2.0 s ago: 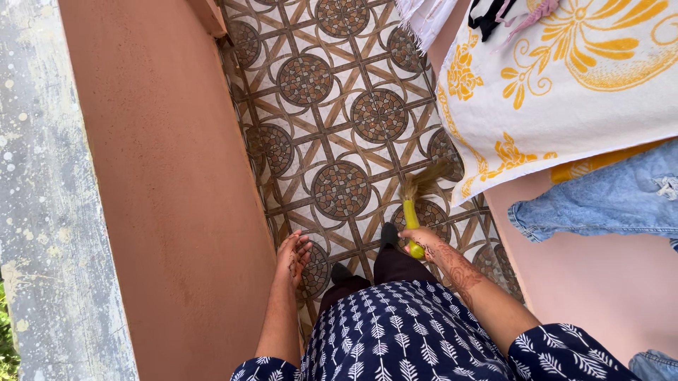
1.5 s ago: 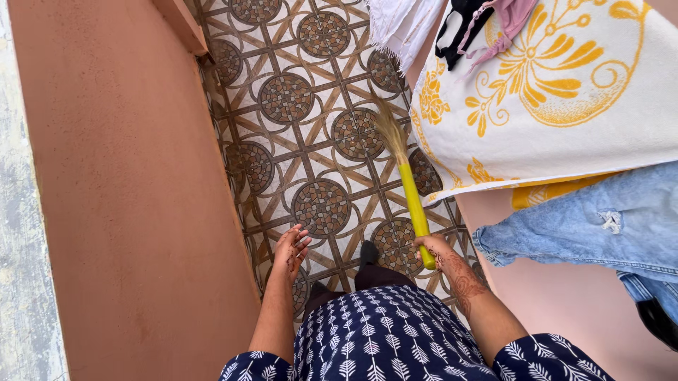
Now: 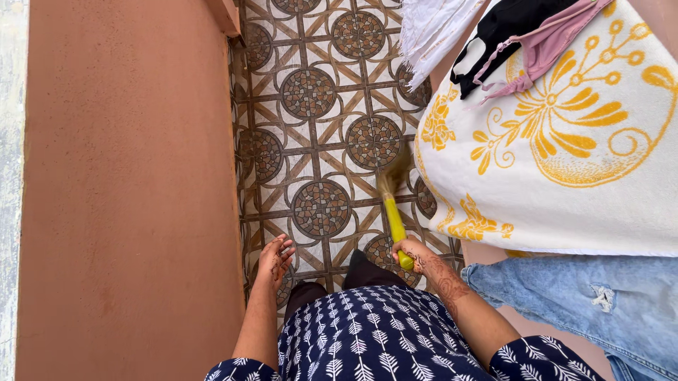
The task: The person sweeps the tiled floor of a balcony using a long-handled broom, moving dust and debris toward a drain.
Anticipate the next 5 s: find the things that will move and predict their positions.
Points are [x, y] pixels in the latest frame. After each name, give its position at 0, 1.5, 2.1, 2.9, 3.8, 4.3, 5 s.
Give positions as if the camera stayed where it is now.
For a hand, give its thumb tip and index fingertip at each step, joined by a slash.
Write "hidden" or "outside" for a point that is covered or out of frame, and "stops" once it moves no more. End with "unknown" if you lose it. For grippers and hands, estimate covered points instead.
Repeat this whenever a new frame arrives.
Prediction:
grass broom with yellow handle: [391, 205] [436, 200] [354, 163] [366, 185] [352, 164] [417, 161] [357, 109]
left hand: [278, 240]/[284, 236] [283, 241]/[287, 235] [271, 250]/[275, 243] [272, 250]/[277, 244] [259, 203]/[264, 200] [257, 182]/[262, 180] [257, 169]/[262, 168]
right hand: [391, 248]/[392, 246] [418, 228]/[422, 228] [382, 215]/[381, 213] [378, 221]/[381, 221] [380, 216]/[380, 195] [404, 210]/[421, 194] [397, 190]/[402, 157]

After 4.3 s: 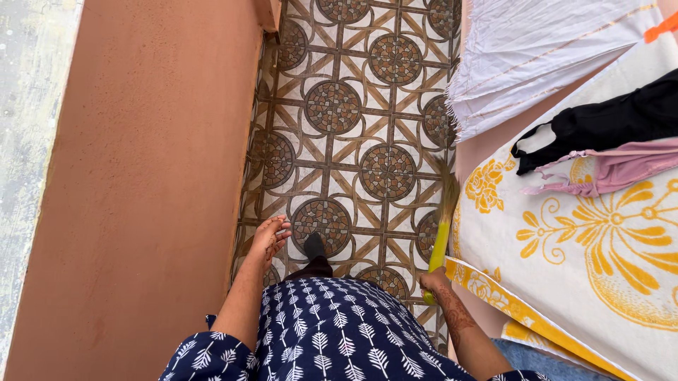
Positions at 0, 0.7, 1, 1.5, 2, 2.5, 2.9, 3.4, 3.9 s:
grass broom with yellow handle: [443, 230] [395, 163] [437, 221] [376, 170] [419, 220] [371, 152] [415, 217] [353, 147] [435, 192]
left hand: [279, 221]/[284, 217] [280, 205]/[285, 202] [275, 208]/[279, 204] [274, 202]/[279, 200] [257, 206]/[263, 204] [247, 208]/[252, 205] [246, 212]/[251, 208] [247, 215]/[252, 211] [277, 206]/[280, 203]
right hand: [420, 278]/[438, 263] [418, 258]/[430, 225] [414, 265]/[424, 261] [404, 244]/[408, 215] [403, 262]/[406, 260] [393, 236]/[406, 208] [401, 242]/[405, 243] [388, 208]/[398, 184] [426, 203]/[429, 202]

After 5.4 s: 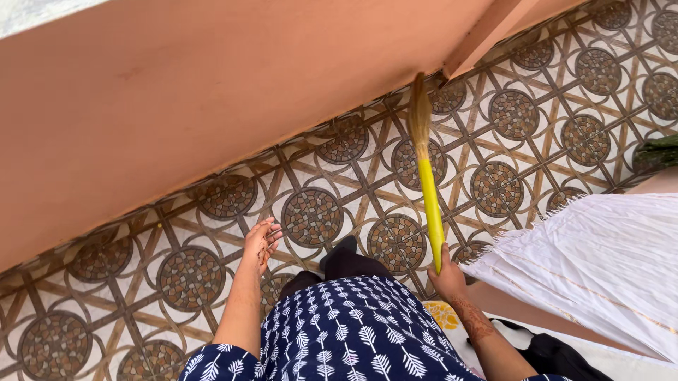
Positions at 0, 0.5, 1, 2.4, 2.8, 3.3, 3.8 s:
grass broom with yellow handle: [426, 169] [304, 275] [419, 215] [393, 193] [351, 267] [426, 199] [348, 263]
left hand: [267, 224]/[272, 220] [260, 283]/[265, 276] [260, 300]/[265, 293] [283, 279]/[287, 272] [280, 275]/[285, 268] [279, 279]/[282, 273] [284, 283]/[288, 276]
right hand: [429, 267]/[448, 242] [391, 309]/[376, 295] [451, 264]/[452, 244] [437, 274]/[437, 246] [430, 286]/[411, 272] [468, 264]/[480, 256] [429, 282]/[430, 269]

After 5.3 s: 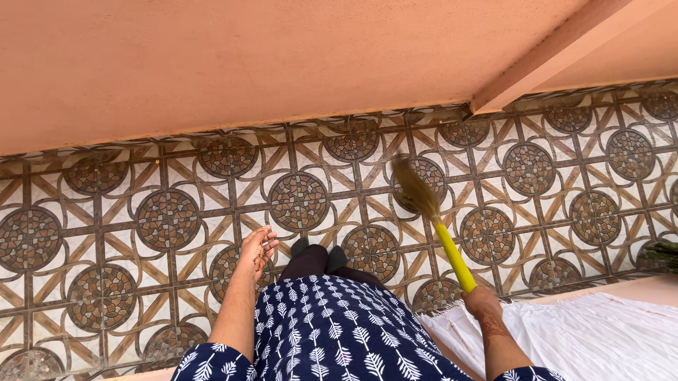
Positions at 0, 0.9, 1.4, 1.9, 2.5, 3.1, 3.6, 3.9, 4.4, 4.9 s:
grass broom with yellow handle: [442, 232] [371, 196] [374, 162] [346, 182] [402, 148] [424, 166] [459, 129] [467, 125] [470, 129] [495, 150]
left hand: [263, 230]/[270, 227] [253, 198]/[258, 196] [270, 167]/[276, 167] [270, 151]/[276, 152] [270, 142]/[276, 144] [315, 125]/[319, 129] [326, 117]/[330, 120] [333, 116]/[335, 120] [345, 113]/[347, 117] [345, 114]/[348, 118]
right hand: [459, 289]/[474, 297] [411, 254]/[427, 251] [401, 238]/[418, 239] [386, 237]/[402, 236] [408, 224]/[422, 232] [437, 221]/[449, 226] [447, 180]/[457, 190] [449, 192]/[460, 196] [456, 197]/[467, 199] [462, 197]/[470, 206]

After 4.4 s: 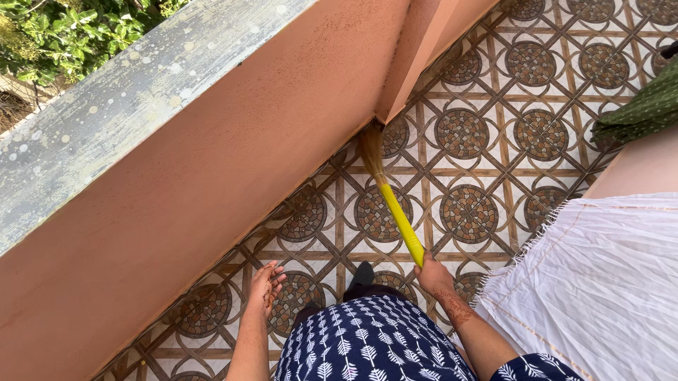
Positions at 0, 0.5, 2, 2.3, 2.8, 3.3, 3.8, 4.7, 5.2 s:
grass broom with yellow handle: [387, 193] [420, 198] [392, 236] [398, 273] [437, 192] [412, 265] [443, 190] [437, 208] [374, 261]
left hand: [270, 266]/[275, 262] [270, 266]/[276, 263] [305, 246]/[309, 243] [307, 242]/[311, 238] [299, 252]/[305, 248] [297, 246]/[302, 244] [300, 241]/[305, 239] [291, 179]/[297, 180] [306, 162]/[312, 165]
right hand: [416, 267]/[427, 257] [422, 263]/[434, 262] [459, 295]/[457, 281] [464, 300]/[466, 294] [467, 260]/[475, 254] [475, 298]/[476, 282] [465, 258]/[479, 252] [448, 292]/[460, 287] [402, 334]/[415, 308]

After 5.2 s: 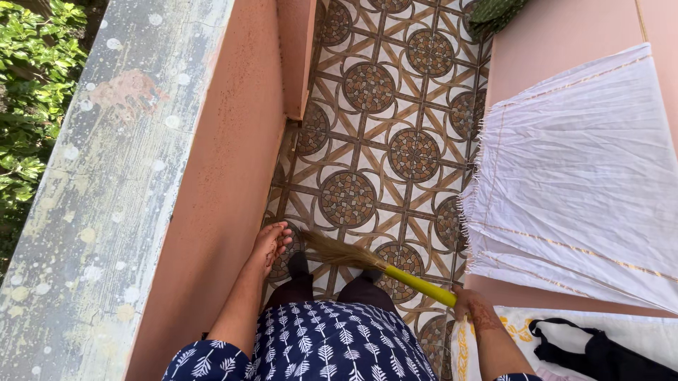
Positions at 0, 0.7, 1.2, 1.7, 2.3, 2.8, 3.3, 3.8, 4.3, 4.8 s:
grass broom with yellow handle: [392, 271] [416, 228] [363, 221] [423, 225] [386, 193] [459, 193] [411, 173] [470, 173] [432, 171] [469, 161]
left hand: [278, 227]/[284, 225] [282, 224]/[288, 222] [282, 218]/[289, 216] [284, 209]/[290, 208] [291, 202]/[295, 202] [325, 187]/[329, 187] [318, 186]/[321, 185] [325, 183]/[328, 182] stops
right hand: [458, 321]/[449, 288] [407, 295]/[415, 294] [361, 245]/[361, 246] [403, 275]/[407, 274] [387, 219]/[386, 218] [439, 229]/[444, 225] [413, 200]/[413, 200] [453, 203]/[454, 204] [423, 189]/[424, 191] [453, 191]/[453, 194]

